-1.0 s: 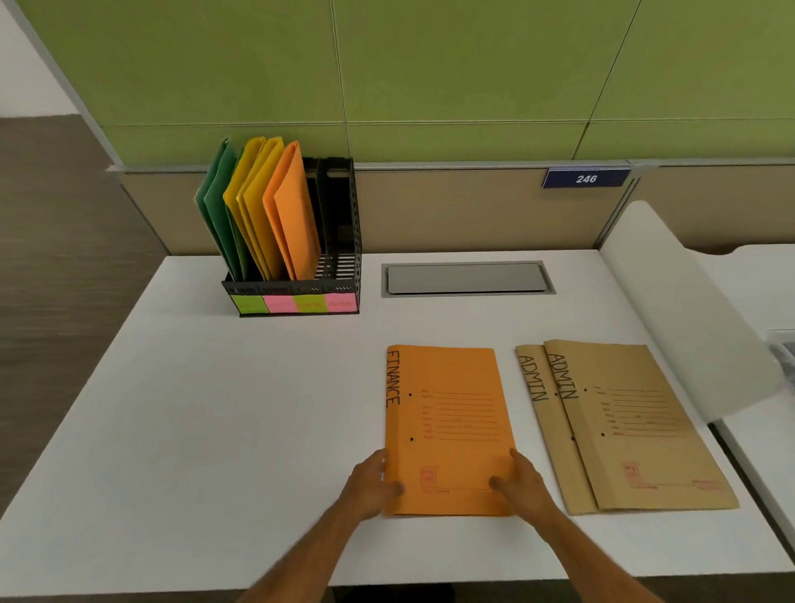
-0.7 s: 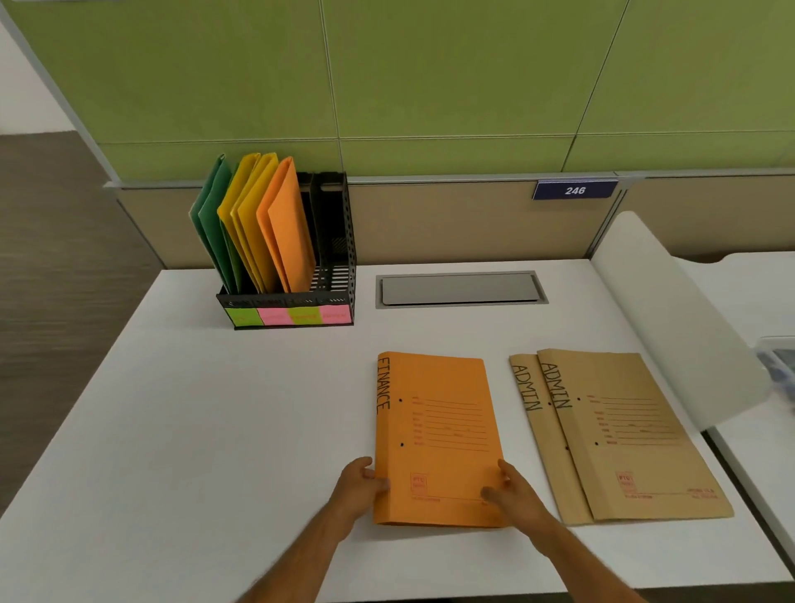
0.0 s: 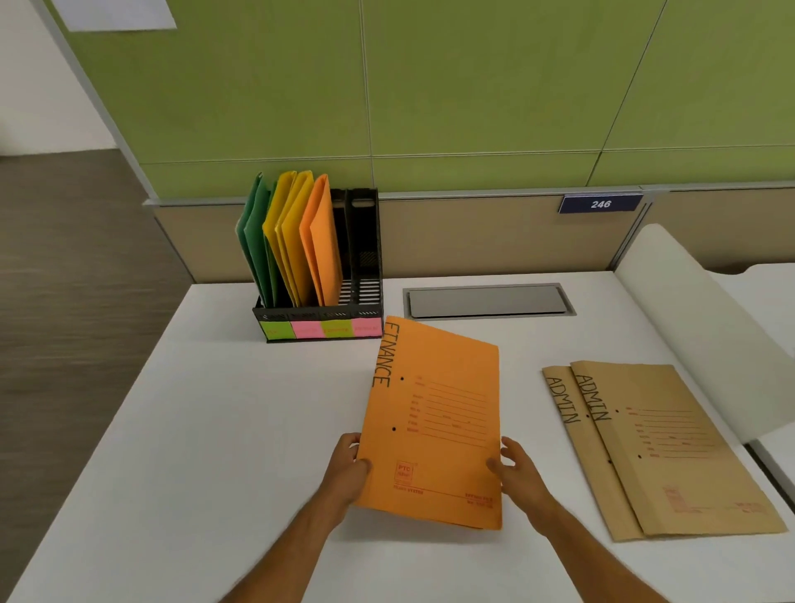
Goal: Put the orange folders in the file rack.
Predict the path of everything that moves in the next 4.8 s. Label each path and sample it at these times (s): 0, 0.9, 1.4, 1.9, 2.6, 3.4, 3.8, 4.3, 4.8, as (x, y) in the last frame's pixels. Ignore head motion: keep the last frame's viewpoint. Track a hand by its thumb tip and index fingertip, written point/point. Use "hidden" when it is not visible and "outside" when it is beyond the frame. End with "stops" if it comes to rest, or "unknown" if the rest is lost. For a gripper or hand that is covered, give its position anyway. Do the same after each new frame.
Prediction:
orange FINANCE folder: (435, 421) (313, 393) (377, 366) (376, 251) (344, 197) (340, 208) (334, 228) (332, 239) (332, 239)
left hand: (363, 463)/(367, 440) (254, 438)/(261, 415) (285, 424)/(289, 398) (285, 397)/(283, 356) (294, 403)/(290, 354) (294, 405)/(290, 356) (295, 402)/(289, 356) (284, 452)/(268, 415) (369, 484)/(352, 445)
right hand: (482, 455)/(494, 438) (350, 401)/(355, 392) (409, 382)/(411, 371) (386, 282)/(386, 271) (340, 237)/(346, 228) (326, 278)/(330, 278) (325, 301)/(327, 290) (370, 433)/(383, 404) (486, 487)/(500, 455)

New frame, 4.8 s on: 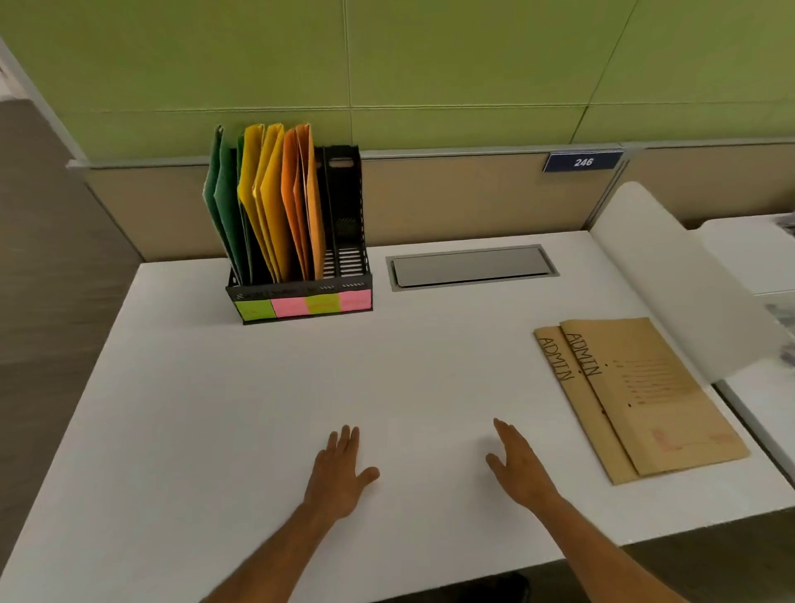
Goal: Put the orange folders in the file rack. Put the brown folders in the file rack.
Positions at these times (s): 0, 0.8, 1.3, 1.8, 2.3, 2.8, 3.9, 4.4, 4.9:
brown ADMIN folder: (648, 392) (648, 392) (617, 390) (615, 378) (502, 376) (465, 371) (409, 373) (445, 260) (388, 172)
left hand: (380, 463)/(356, 425) (547, 452)/(517, 426) (547, 446)/(521, 424) (547, 431)/(531, 413) (554, 399)/(552, 383) (488, 417)/(495, 389) (332, 387)/(338, 369) (313, 364)/(301, 349) (305, 345)/(298, 308)
right hand: (497, 451)/(506, 418) (634, 457)/(657, 424) (635, 446)/(642, 411) (641, 415)/(630, 391) (586, 438)/(560, 411) (576, 405)/(572, 376) (441, 348)/(431, 341) (440, 239)/(432, 224) (366, 163)/(363, 164)

